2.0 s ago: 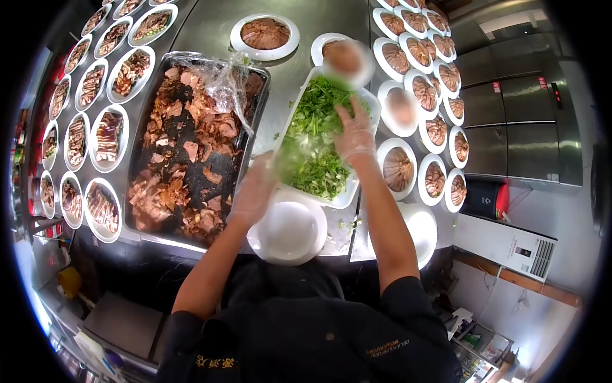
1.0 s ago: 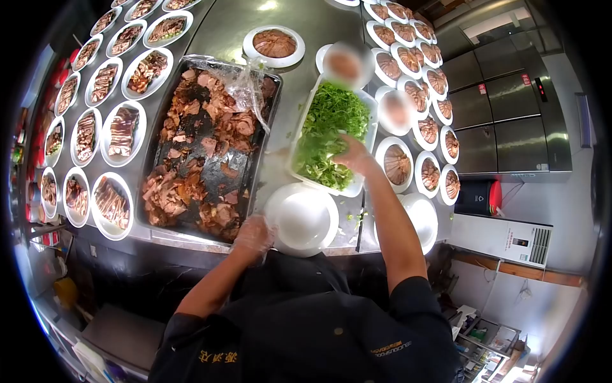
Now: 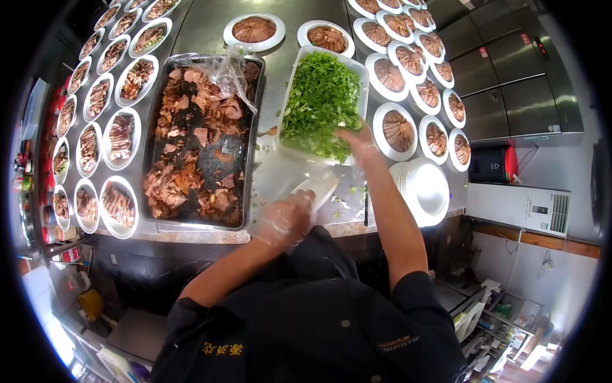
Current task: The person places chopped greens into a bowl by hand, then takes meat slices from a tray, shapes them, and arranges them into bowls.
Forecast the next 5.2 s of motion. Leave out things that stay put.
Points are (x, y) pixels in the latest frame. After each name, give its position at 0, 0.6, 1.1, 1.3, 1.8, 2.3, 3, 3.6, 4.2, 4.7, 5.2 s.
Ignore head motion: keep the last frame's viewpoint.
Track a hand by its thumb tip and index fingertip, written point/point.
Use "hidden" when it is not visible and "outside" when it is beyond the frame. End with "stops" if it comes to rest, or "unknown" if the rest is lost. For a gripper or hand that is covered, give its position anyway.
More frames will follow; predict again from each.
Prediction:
white shallow bowl: (312, 194) (291, 204) (296, 193) stops
handful of chopped greens: (342, 142) (309, 190) (299, 196) (301, 194) (308, 193) (302, 194) (296, 194) (301, 194) (297, 191) stops
small handful of chopped greens: hidden hidden hidden hidden hidden (341, 144) (326, 155) (302, 180) hidden hidden hidden
left hand: (309, 213)/(304, 203) (274, 201)/(261, 197) (290, 181)/(291, 172) (293, 181)/(292, 170) (309, 208)/(311, 176) (318, 208)/(318, 186) (283, 178)/(282, 170) (299, 184)/(297, 169) (299, 182)/(298, 173) (234, 149)/(238, 142) (227, 57)/(231, 49)
right hand: (333, 131)/(358, 118) (314, 208)/(315, 180) (300, 208)/(293, 180) (307, 201)/(296, 182) (327, 145)/(337, 135) (333, 145)/(341, 136) (329, 160)/(326, 152) (308, 181)/(309, 172) (303, 178)/(301, 172) (307, 183)/(306, 173) (313, 182)/(315, 174)

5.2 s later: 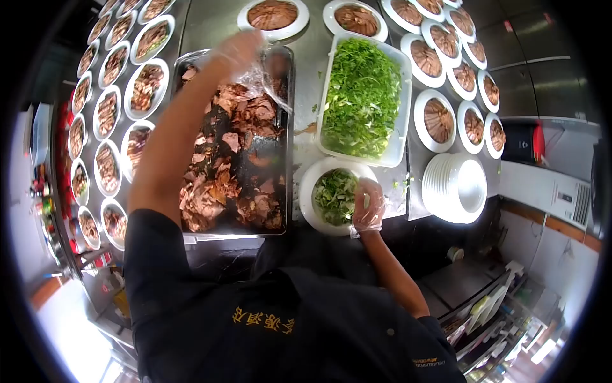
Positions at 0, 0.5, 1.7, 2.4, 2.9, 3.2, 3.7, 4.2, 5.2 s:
clear plastic wrap: (256, 77) (251, 62) (213, 37) (223, 43) stops
left hand: (248, 54)/(252, 44) (271, 79)/(270, 79) (188, 21)/(188, 16) (198, 81)/(198, 75) (206, 78)/(202, 68) (212, 86)/(204, 77) (214, 76)/(219, 62) (242, 89)/(250, 73) (245, 100)/(242, 84)
right hand: (361, 190)/(363, 182) (362, 191)/(362, 185) (284, 174)/(295, 169) (281, 177)/(296, 165) (292, 168)/(297, 172) (298, 172)/(299, 171) (304, 192)/(306, 171) (303, 197)/(300, 178) (303, 193)/(299, 179)

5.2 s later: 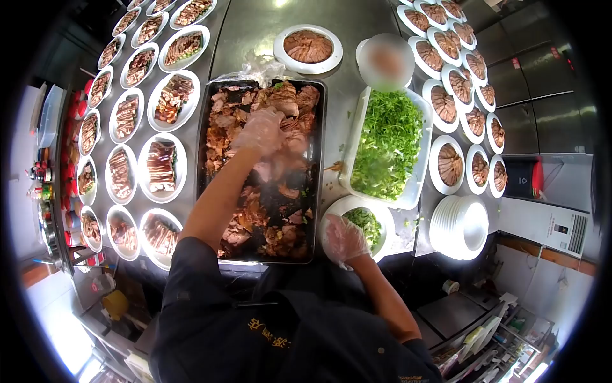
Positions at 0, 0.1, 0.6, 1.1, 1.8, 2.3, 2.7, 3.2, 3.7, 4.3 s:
bunch of meat slices: (279, 118) (280, 117) (319, 221) (330, 253) (377, 267) (389, 280) (367, 263) (350, 250) (358, 262) (359, 261)
left hand: (280, 133)/(278, 115) (283, 133)/(283, 114) (323, 223)/(329, 210) (339, 272)/(340, 253) (383, 285)/(387, 263) (393, 294)/(393, 274) (360, 270)/(357, 258) (353, 256)/(349, 253) (345, 266)/(348, 250) (361, 266)/(363, 252)
right hand: (332, 230)/(329, 217) (331, 225)/(328, 212) (324, 231)/(337, 212) (344, 262)/(348, 250) (384, 277)/(386, 267) (396, 281)/(393, 269) (378, 266)/(377, 261) (353, 253)/(356, 243) (367, 265)/(373, 251) (360, 269)/(367, 254)

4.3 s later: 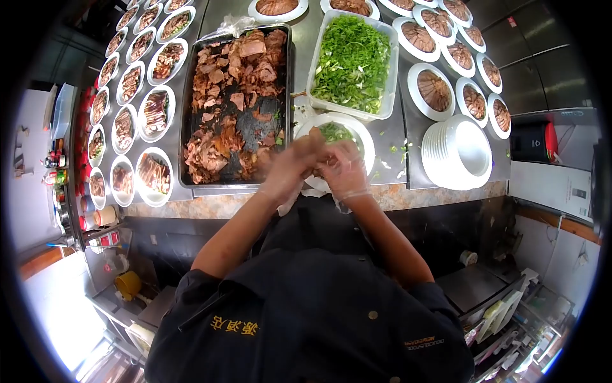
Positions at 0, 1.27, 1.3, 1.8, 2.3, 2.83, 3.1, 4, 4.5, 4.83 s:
bunch of meat slices: (316, 155) (319, 153) (320, 152) (321, 155) (332, 163) (335, 166) (335, 165) (334, 147) (334, 152) (336, 152)
left hand: (316, 157)/(320, 146) (316, 154)/(319, 140) (317, 154)/(319, 140) (312, 152)/(308, 142) (327, 164)/(321, 149) (325, 175)/(321, 170) (327, 171)/(324, 167) (331, 156)/(336, 135) (328, 145)/(335, 134) (316, 140)/(322, 135)
right hand: (319, 166)/(323, 146) (336, 157)/(342, 145) (335, 157)/(340, 144) (339, 160)/(343, 146) (340, 161)/(337, 162) (346, 162)/(346, 153) (346, 162)/(345, 152) (327, 148)/(332, 138) (337, 146)/(349, 136) (346, 151)/(349, 140)

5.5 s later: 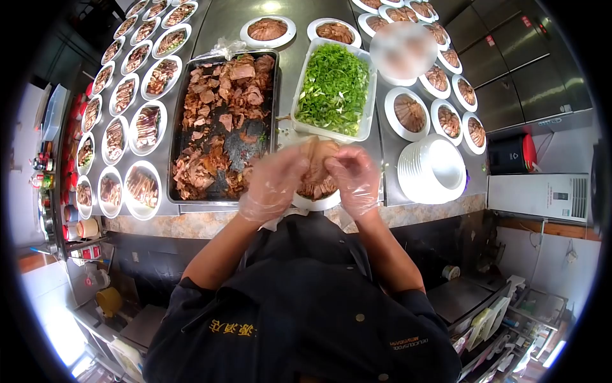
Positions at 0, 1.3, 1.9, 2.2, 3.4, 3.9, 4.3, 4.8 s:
bunch of meat slices: (317, 169) (319, 172) (325, 180) (322, 183) (317, 180) (318, 181) (310, 181) (310, 181)
left hand: (303, 161)/(311, 154) (311, 166)/(304, 178) (306, 167)/(298, 159) (290, 165)/(284, 156) (315, 187)/(309, 172) (310, 186)/(305, 182) (240, 179)/(237, 177) (225, 94)/(225, 87)
right hand: (326, 162)/(334, 155) (330, 168)/(332, 165) (344, 170)/(346, 162) (338, 177)/(340, 170) (324, 178)/(325, 168) (331, 173)/(324, 166) (329, 172)/(325, 165) (324, 173)/(322, 167)

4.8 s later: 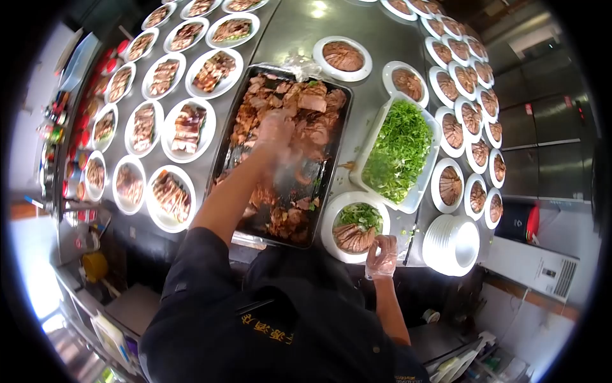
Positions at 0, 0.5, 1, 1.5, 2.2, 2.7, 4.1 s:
stack of meat slices: (312, 101) (315, 96) (351, 154) (373, 196) (388, 207) (381, 207) (366, 206)
left hand: (294, 128)/(293, 119) (314, 107)/(310, 99) (344, 170)/(346, 152) (380, 251)/(387, 202) (377, 243)/(393, 199) (366, 244)/(392, 195) (363, 214)/(377, 183)
right hand: (375, 243)/(376, 238) (365, 255)/(367, 250) (353, 185)/(370, 170) (357, 224)/(398, 213) (394, 265)/(423, 264) (408, 246)/(426, 258) (395, 245)/(415, 245)

